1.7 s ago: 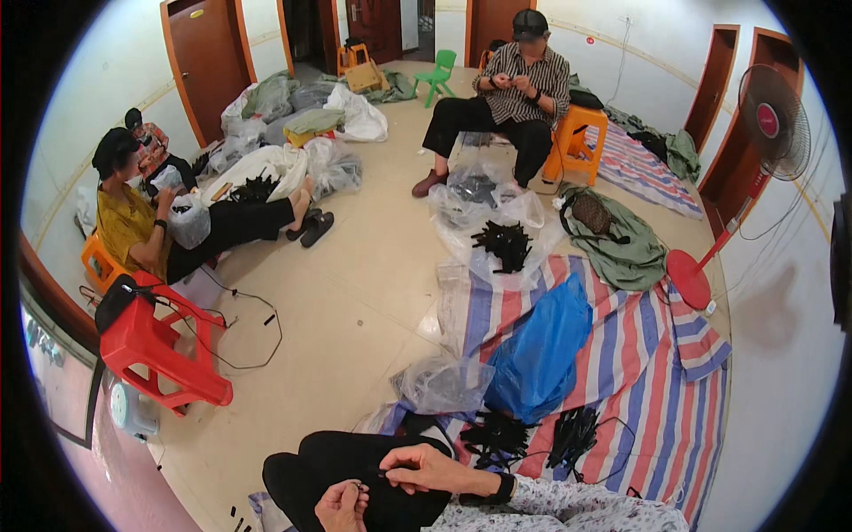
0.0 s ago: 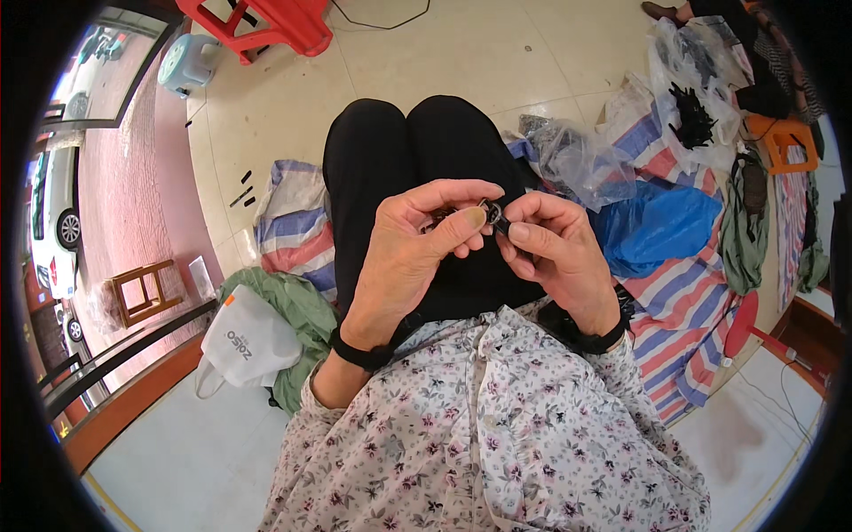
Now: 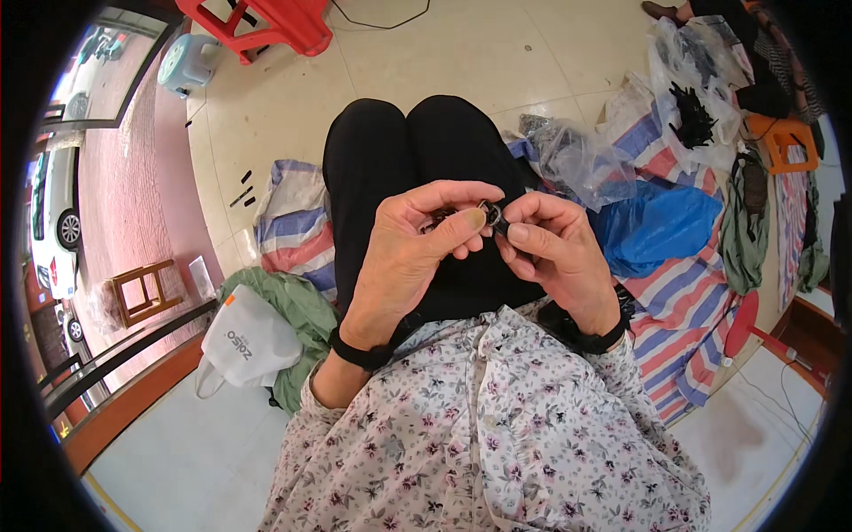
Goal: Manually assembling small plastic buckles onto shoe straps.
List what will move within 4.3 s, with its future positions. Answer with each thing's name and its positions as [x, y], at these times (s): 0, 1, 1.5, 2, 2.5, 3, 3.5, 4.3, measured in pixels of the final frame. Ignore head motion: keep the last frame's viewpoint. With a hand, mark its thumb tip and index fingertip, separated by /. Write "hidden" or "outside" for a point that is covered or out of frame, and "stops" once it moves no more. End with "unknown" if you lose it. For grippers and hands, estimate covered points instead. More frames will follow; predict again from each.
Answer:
black shoe strap: [503, 226] [505, 245] [488, 219] hidden hidden hidden hidden hidden
small buckle: [491, 213] [498, 236] hidden hidden hidden hidden hidden hidden
handful of small dark buckles: [437, 219] [444, 235] [447, 235] [450, 236] [451, 244] [460, 255] [442, 271] [438, 298]
left hand: [478, 214]/[487, 189] [487, 237]/[493, 214] [492, 228]/[492, 217] [492, 229]/[492, 220] [495, 239]/[490, 233] [498, 256]/[494, 245] [486, 270]/[475, 270] [483, 302]/[461, 299]
right hand: [516, 226]/[507, 225] [519, 244]/[514, 233] [506, 223]/[514, 220] [487, 214]/[503, 225] [503, 212]/[519, 232] [484, 228]/[502, 233] [474, 247]/[493, 258] [465, 268]/[478, 277]

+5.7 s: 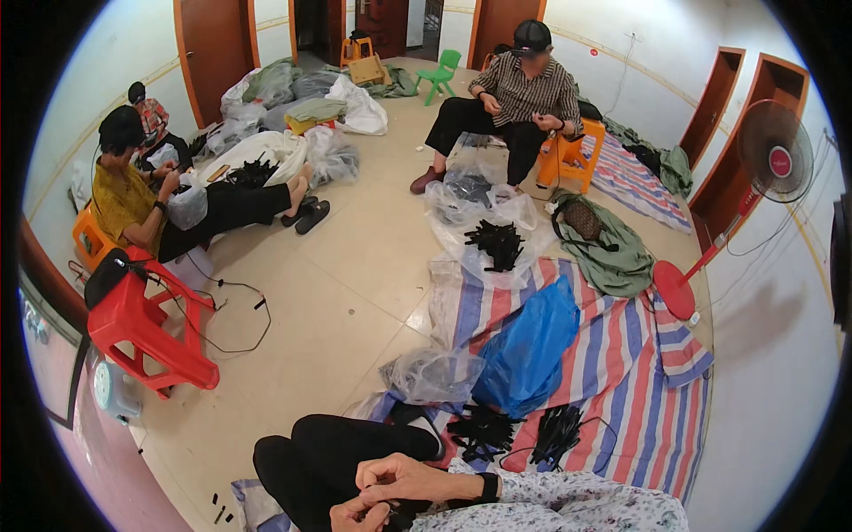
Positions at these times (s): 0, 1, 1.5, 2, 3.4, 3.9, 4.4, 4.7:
black shoe strap: hidden [345, 482] [348, 467] [355, 480] [361, 476] [365, 490] [375, 499] [377, 502]
small buckle: hidden [350, 481] [354, 467] [365, 482] [370, 479] [373, 491] [381, 499] [381, 502]
handful of small dark buckles: hidden [330, 504] hidden hidden [340, 508] [342, 520] [352, 529] [354, 531]
left hand: [386, 503]/[392, 511] [333, 480]/[344, 478] [327, 463]/[346, 461] [354, 477]/[361, 480] [353, 486]/[358, 490] [357, 497]/[355, 496] [367, 508]/[364, 509] [369, 509]/[366, 512]
right hand: [366, 495]/[377, 496] [364, 486]/[354, 474] [363, 477]/[357, 465] [375, 481]/[371, 478] [375, 479]/[368, 469] [379, 491]/[373, 483] [387, 500]/[380, 494] [389, 504]/[382, 498]

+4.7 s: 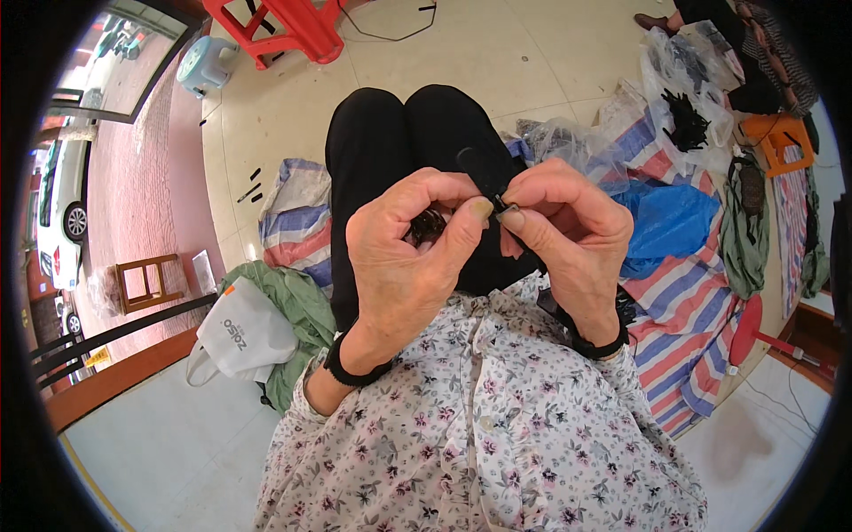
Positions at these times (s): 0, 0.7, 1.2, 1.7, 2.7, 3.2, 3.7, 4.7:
black shoe strap: [498, 201] [490, 198] [487, 199] [484, 206] [485, 212] [483, 216] [477, 206] [479, 184]
small buckle: [505, 205] [500, 204] [497, 204] [494, 207] [495, 214] [488, 221] [484, 212] hidden
left hand: [479, 204]/[470, 207] [476, 203]/[468, 196] [474, 203]/[476, 184] [469, 208]/[474, 184] [470, 215]/[465, 192] [461, 221]/[467, 194] [456, 211]/[460, 186] [474, 179]/[481, 183]
right hand: [509, 215]/[512, 199] [504, 212]/[507, 197] [500, 209]/[503, 197] [500, 213]/[499, 196] [497, 228]/[499, 205] [496, 235]/[500, 215] [495, 214]/[500, 197] [491, 196]/[490, 183]

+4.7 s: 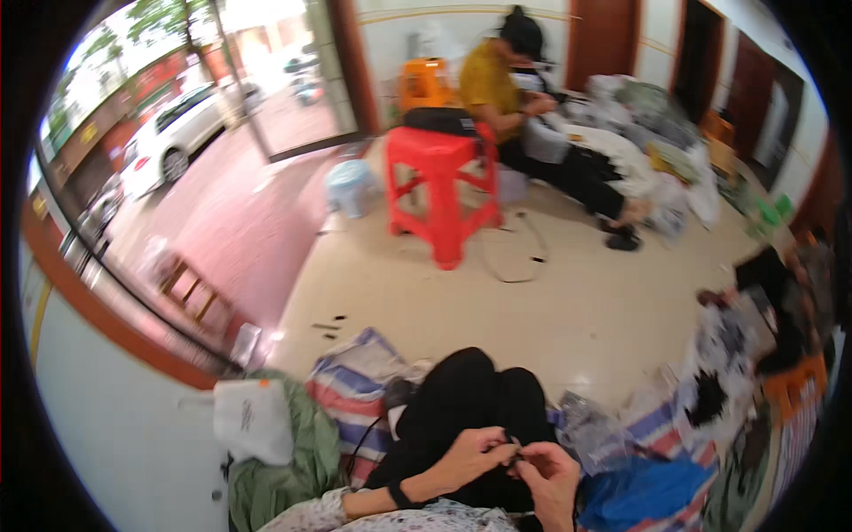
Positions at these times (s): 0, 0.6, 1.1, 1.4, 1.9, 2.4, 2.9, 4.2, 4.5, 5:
black shoe strap: [514, 452] [509, 442] [508, 448] [505, 447] [507, 449] [505, 448] [499, 452] [501, 458] [484, 452] [494, 453]
left hand: [513, 448]/[515, 450] [511, 444]/[506, 444] [509, 450]/[503, 443] [505, 451]/[503, 446] [507, 450]/[501, 449] [501, 444]/[495, 447] [498, 441]/[490, 448] [505, 450]/[494, 462] [486, 447]/[480, 458] [493, 447]/[482, 457]
right hand: [519, 464]/[522, 455] [519, 452]/[518, 449] [516, 456]/[517, 453] [513, 458]/[514, 455] [516, 459]/[516, 455] [511, 453]/[512, 449] [509, 453]/[507, 448] [508, 460]/[510, 458] [497, 462]/[500, 456] [504, 460]/[510, 455]

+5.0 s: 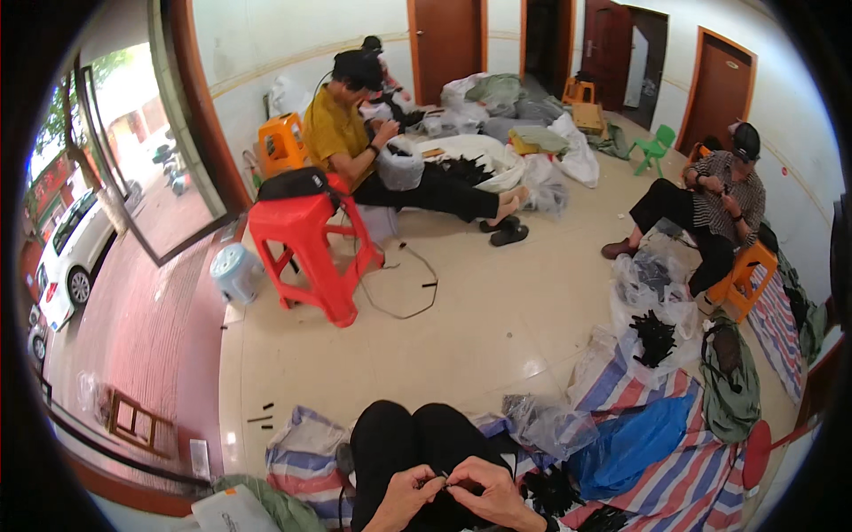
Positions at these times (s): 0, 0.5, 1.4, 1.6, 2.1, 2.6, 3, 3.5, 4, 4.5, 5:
black shoe strap: [445, 483] [438, 473] [444, 468] [446, 457] [443, 468] [444, 464] [444, 463] [444, 458] [433, 475] [437, 464] [437, 461]
left hand: [443, 477]/[438, 489] [445, 467]/[434, 483] [441, 467]/[430, 481] [442, 453]/[429, 469] [423, 459]/[433, 464] [421, 462]/[430, 457] [414, 461]/[423, 453] [416, 465]/[430, 455] [423, 488]/[429, 490] [433, 478]/[438, 483] [442, 472]/[450, 478]
right hand: [456, 486]/[458, 480] [448, 476]/[449, 472] [453, 475]/[456, 471] [456, 466]/[456, 461] [452, 470]/[454, 463] [454, 468]/[455, 460] [454, 467]/[457, 458] [457, 465]/[460, 456] [437, 470]/[436, 466] [437, 459]/[436, 456] [441, 456]/[440, 453]

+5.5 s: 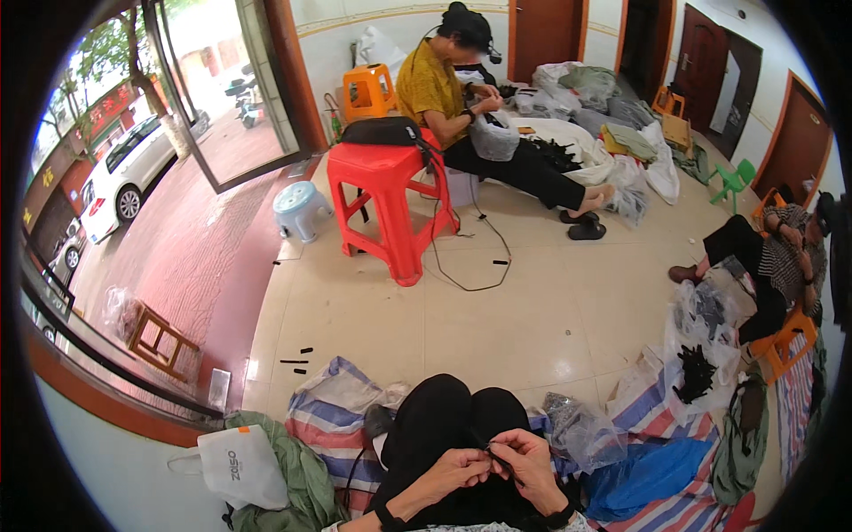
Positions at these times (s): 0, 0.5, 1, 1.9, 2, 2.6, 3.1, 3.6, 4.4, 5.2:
black shoe strap: [490, 452] [495, 452] [498, 452] [503, 453] [503, 453] [510, 449] [485, 452] [486, 446] [479, 443] [512, 454]
left hand: [489, 462]/[495, 469] [493, 462]/[498, 470] [495, 459]/[501, 467] [499, 457]/[504, 466] [500, 457]/[504, 467] [415, 422]/[424, 449] unknown
right hand: [494, 445]/[494, 442] [498, 444]/[498, 440] [498, 442]/[499, 439] [502, 440]/[500, 439] [502, 440]/[500, 439] [506, 434]/[508, 432] [486, 440]/[485, 438] [489, 444]/[488, 441] [486, 439]/[483, 438] [505, 436]/[507, 435]

